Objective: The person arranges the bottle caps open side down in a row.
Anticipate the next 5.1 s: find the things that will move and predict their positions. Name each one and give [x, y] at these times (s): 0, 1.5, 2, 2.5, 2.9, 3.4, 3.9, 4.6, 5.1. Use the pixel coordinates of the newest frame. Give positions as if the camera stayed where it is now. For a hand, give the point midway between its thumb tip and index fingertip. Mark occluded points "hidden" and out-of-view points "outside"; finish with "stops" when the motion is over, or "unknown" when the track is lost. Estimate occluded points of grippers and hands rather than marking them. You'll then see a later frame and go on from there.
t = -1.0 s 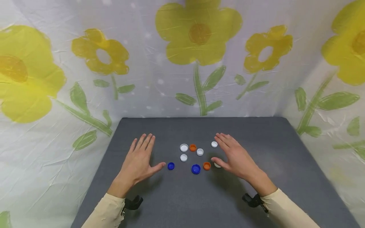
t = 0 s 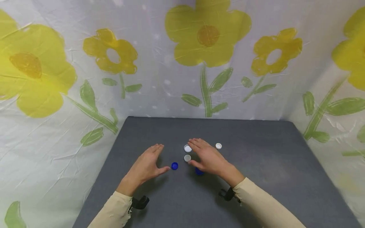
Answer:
small blue bottle cap: [175, 166] [174, 166] [175, 166] [179, 165] [183, 169] [186, 179] [189, 177] [188, 177] [188, 180]
left hand: [163, 157] [170, 166] [171, 165] [175, 164] [179, 169] [182, 179] stops
right hand: [185, 153] [173, 166] [173, 165] [176, 164] [180, 168] [184, 178] [185, 176] [188, 176] [187, 180]

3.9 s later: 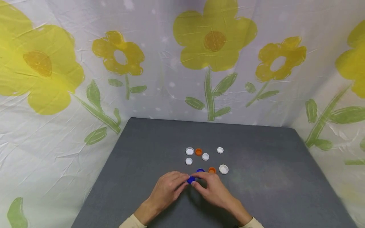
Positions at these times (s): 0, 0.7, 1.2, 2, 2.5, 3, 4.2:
small blue bottle cap: [191, 180] [190, 180] [190, 183] [180, 188] [176, 196] [175, 200] [176, 200]
left hand: [186, 180] [185, 179] [186, 181] [176, 188] [171, 196] [170, 202] [172, 181]
right hand: [187, 179] [190, 178] [189, 183] [178, 189] [174, 196] [174, 201] [184, 183]

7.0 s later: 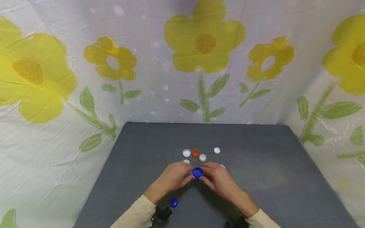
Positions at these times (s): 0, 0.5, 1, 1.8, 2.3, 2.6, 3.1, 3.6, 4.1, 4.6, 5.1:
large blue bottle cap: [197, 172] [198, 174] [199, 174] [195, 174] [198, 174] [197, 179] [194, 193] [193, 198] stops
left hand: [191, 173] [192, 174] [192, 175] [190, 174] [192, 174] [192, 179] [189, 193] [187, 198] [187, 200] [187, 200] [187, 187]
right hand: [196, 172] [196, 174] [196, 174] [194, 173] [196, 174] [195, 180] [192, 192] [191, 197] [191, 198] [190, 199] [194, 190]

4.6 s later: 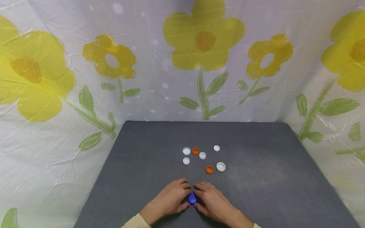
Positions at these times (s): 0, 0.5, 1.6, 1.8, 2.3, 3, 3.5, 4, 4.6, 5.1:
left hand: [188, 198] [187, 185] [200, 165] [201, 164] [203, 165] [202, 171] stops
right hand: [191, 197] [195, 188] [208, 168] [210, 166] [212, 164] [210, 167] [209, 168] [207, 168] [207, 169] [205, 171]

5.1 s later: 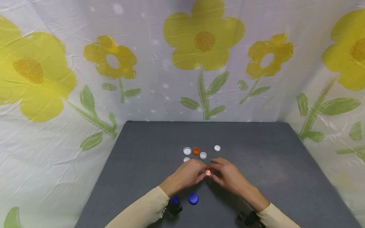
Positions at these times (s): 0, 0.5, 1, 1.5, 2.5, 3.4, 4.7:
orange bottle cap: [208, 172] [208, 177] [209, 179] [208, 177] [212, 184] [209, 197] [209, 198]
left hand: [204, 171] [203, 176] [203, 179] [202, 176] [206, 183] [202, 197] [209, 168]
right hand: [206, 171] [205, 176] [205, 178] [207, 176] [208, 184] [207, 195] [222, 166]

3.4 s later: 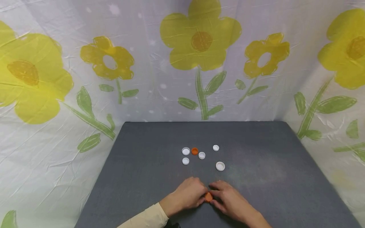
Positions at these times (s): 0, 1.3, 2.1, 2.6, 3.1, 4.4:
left hand: [201, 197] [208, 168] [212, 168] stops
right hand: [206, 195] [220, 166] [221, 165] [220, 167] [220, 167] [217, 168]

